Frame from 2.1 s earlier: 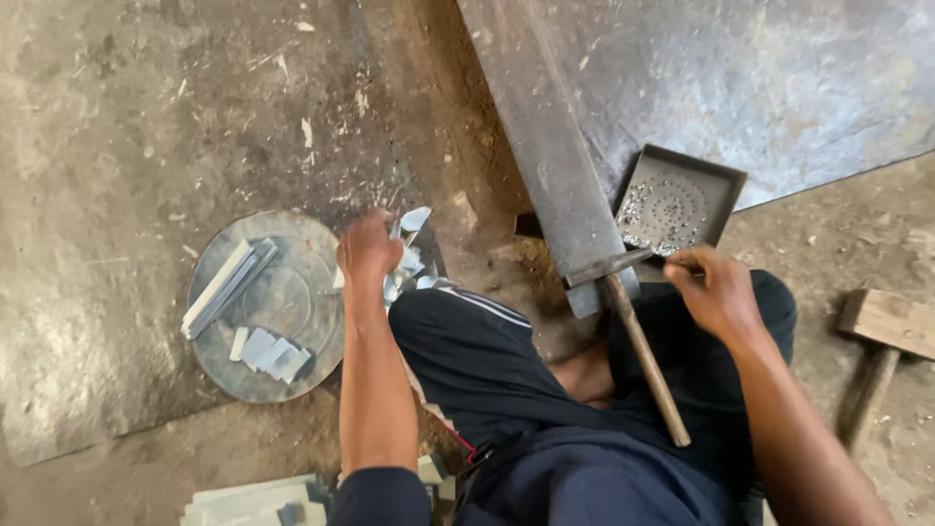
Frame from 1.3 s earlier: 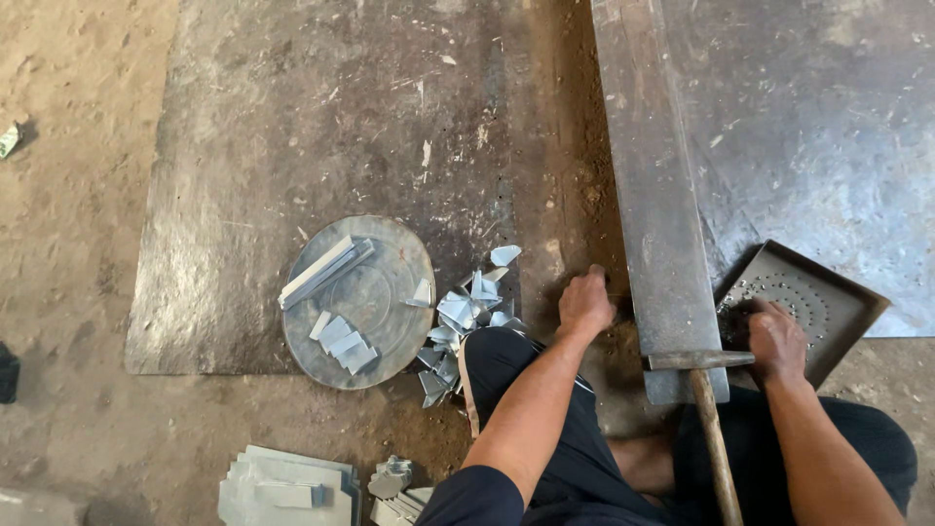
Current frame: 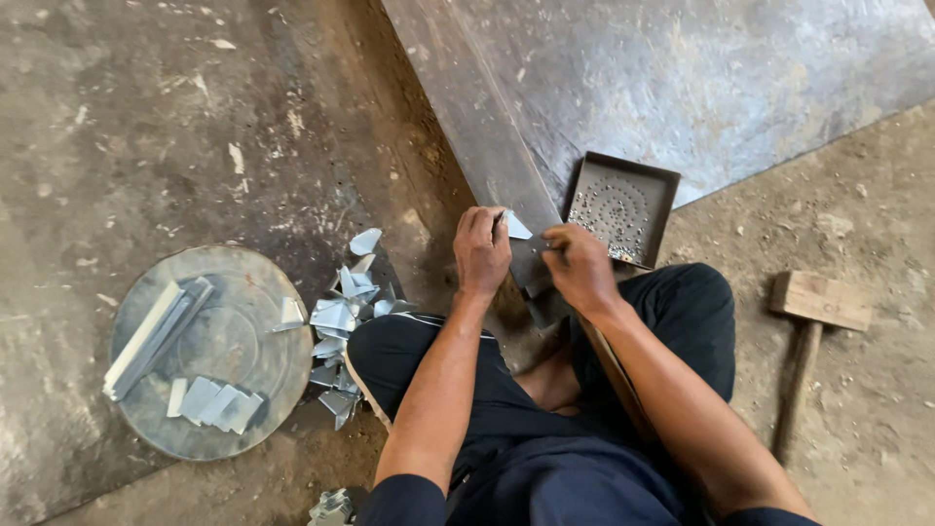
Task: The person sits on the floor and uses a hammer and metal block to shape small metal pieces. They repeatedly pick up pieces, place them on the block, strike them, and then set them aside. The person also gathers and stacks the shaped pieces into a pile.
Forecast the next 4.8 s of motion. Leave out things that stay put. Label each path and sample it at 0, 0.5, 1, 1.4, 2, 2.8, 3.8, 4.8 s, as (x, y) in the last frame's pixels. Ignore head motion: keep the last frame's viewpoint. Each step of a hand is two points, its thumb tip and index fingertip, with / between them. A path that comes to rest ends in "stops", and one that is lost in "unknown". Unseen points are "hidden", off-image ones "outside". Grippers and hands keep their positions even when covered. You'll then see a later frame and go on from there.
metal hammer with wooden handle: (599, 345) (603, 326) (584, 289) (584, 310) (596, 302) (582, 327) hidden (574, 287)
small folded metal piece: (516, 225) (524, 240) (525, 238) (523, 240) (524, 238) (503, 243) (508, 231) (526, 233)
left hand: (503, 219)/(503, 212) (514, 229)/(511, 224) (512, 231)/(514, 226) (514, 232)/(515, 226) (513, 231)/(515, 224) (503, 234)/(495, 231) (500, 226)/(504, 212) (518, 230)/(523, 218)
right hand: (547, 251)/(551, 236) (598, 345)/(600, 363) (587, 311)/(601, 337) (594, 314)/(585, 355) (598, 321)/(602, 352) (592, 224)/(592, 215) (536, 250)/(535, 243) (585, 316)/(599, 340)

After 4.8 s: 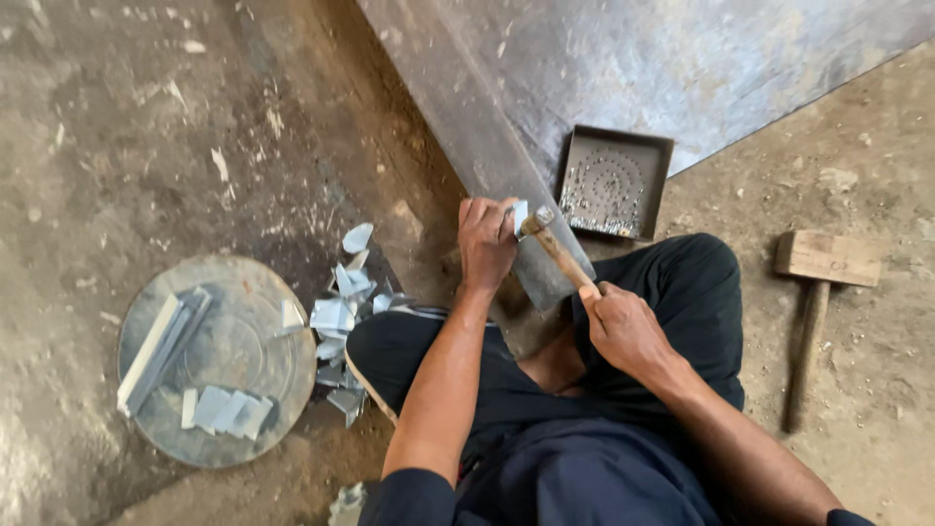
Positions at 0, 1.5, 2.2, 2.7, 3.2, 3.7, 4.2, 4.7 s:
metal hammer with wooden handle: (571, 269) (825, 311) (891, 380) outside stops
small folded metal piece: (519, 216) (464, 206) hidden hidden (522, 278) (561, 330) (587, 349) (538, 256)
left hand: (511, 214)/(515, 202) (458, 199)/(454, 196) unknown
right hand: (585, 296)/(601, 319) (788, 321)/(788, 353) (858, 323)/(885, 319) (730, 200)/(726, 202) (670, 187)/(630, 252) outside (754, 212)/(749, 208) (642, 187)/(651, 210)

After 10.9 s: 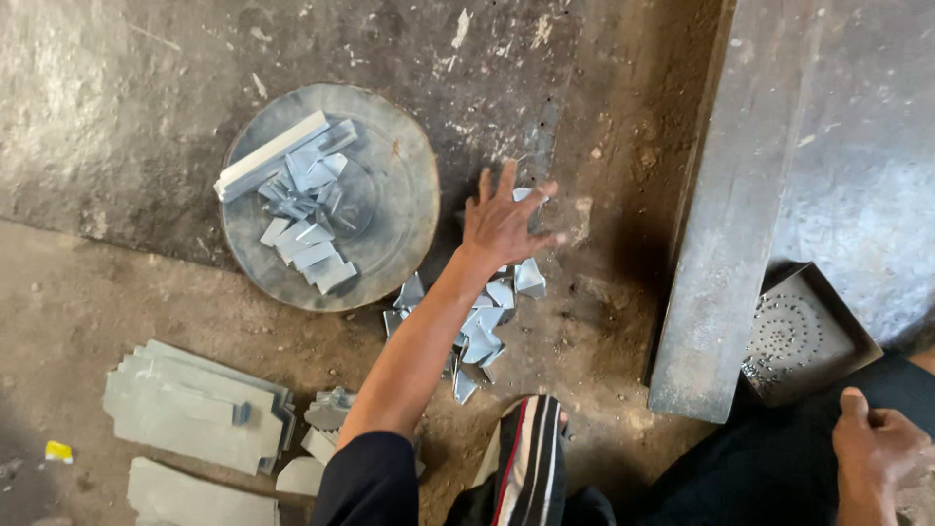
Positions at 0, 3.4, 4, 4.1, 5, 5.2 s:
large bunch of folded metal pieces: (485, 300) (485, 300) (439, 311) (437, 315) (341, 220) (353, 201)
left hand: (551, 246)/(546, 191) (449, 385)/(407, 306) (455, 359)/(452, 307) (450, 357)/(453, 307) (329, 253)/(315, 201) (349, 291)/(314, 240)

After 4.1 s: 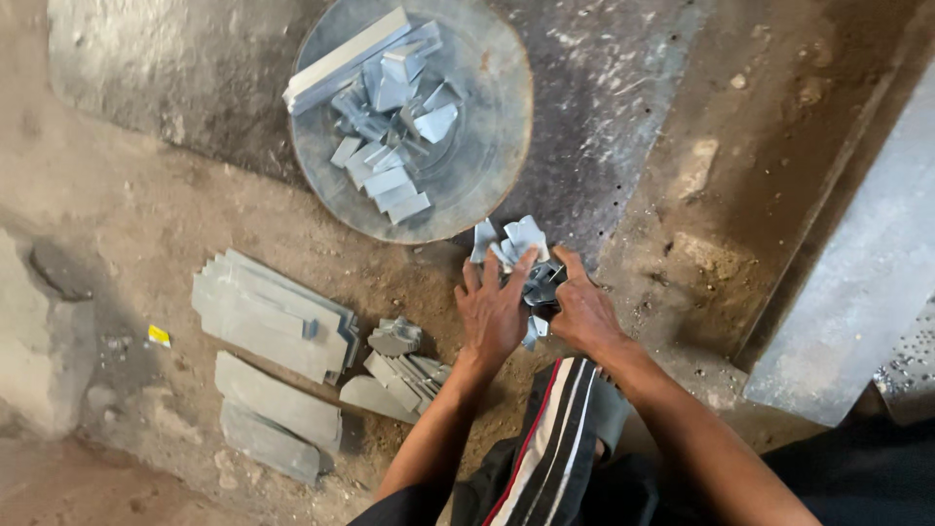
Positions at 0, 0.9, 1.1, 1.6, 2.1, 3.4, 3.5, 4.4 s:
square metal tray of rivets: (913, 365) (913, 365) (913, 365) (913, 365) (913, 365) (913, 365) (913, 365) outside
long steel rail anvil: (869, 241) (869, 241) (869, 241) (869, 241) (869, 241) (931, 175) (917, 176) (768, 196)
large bunch of folded metal pieces: (519, 260) (421, 139) (432, 114) stops
small bunch of folded metal pieces: (536, 327) (536, 327) (536, 327) (522, 316) (511, 308) hidden hidden hidden
left hand: (521, 302)/(531, 249) (405, 176)/(395, 114) (424, 222)/(391, 161) (526, 341)/(529, 300) (495, 309)/(512, 292) (891, 372)/(861, 357) (889, 373)/(843, 352) (638, 316)/(642, 316)
right hand: (550, 310)/(551, 293) (436, 196)/(437, 103) (500, 249)/(509, 181) (542, 336)/(528, 307) (517, 318)/(507, 293) (759, 374)/(796, 382) (752, 368)/(788, 375) (871, 380)/(878, 383)

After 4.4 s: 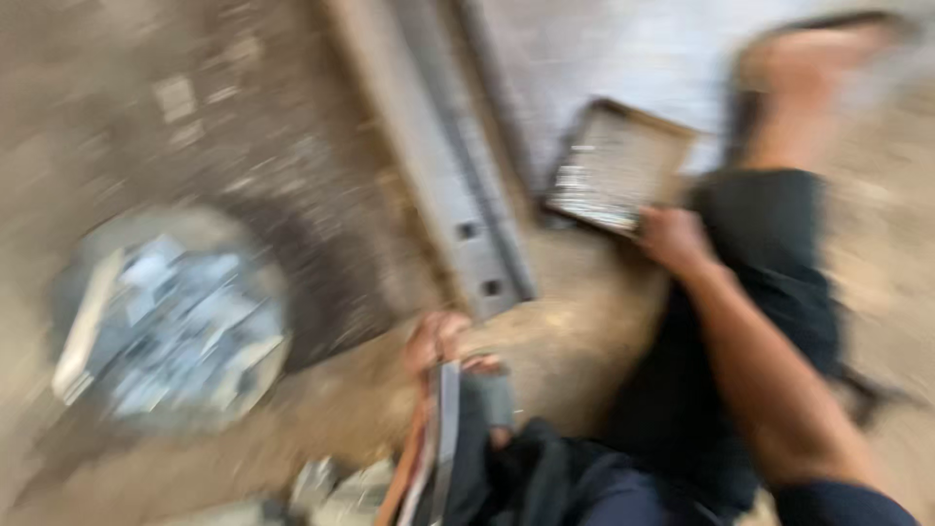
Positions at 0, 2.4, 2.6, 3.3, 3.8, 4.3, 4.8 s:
stack of narrow metal strips: hidden (229, 524) outside (225, 520) (247, 394) (326, 261) (327, 281)
left hand: (443, 318)/(453, 313) (187, 500)/outside (191, 508)/outside (221, 503)/(216, 519) (281, 390)/(263, 389) (334, 277)/(305, 270) (413, 299)/(397, 273)

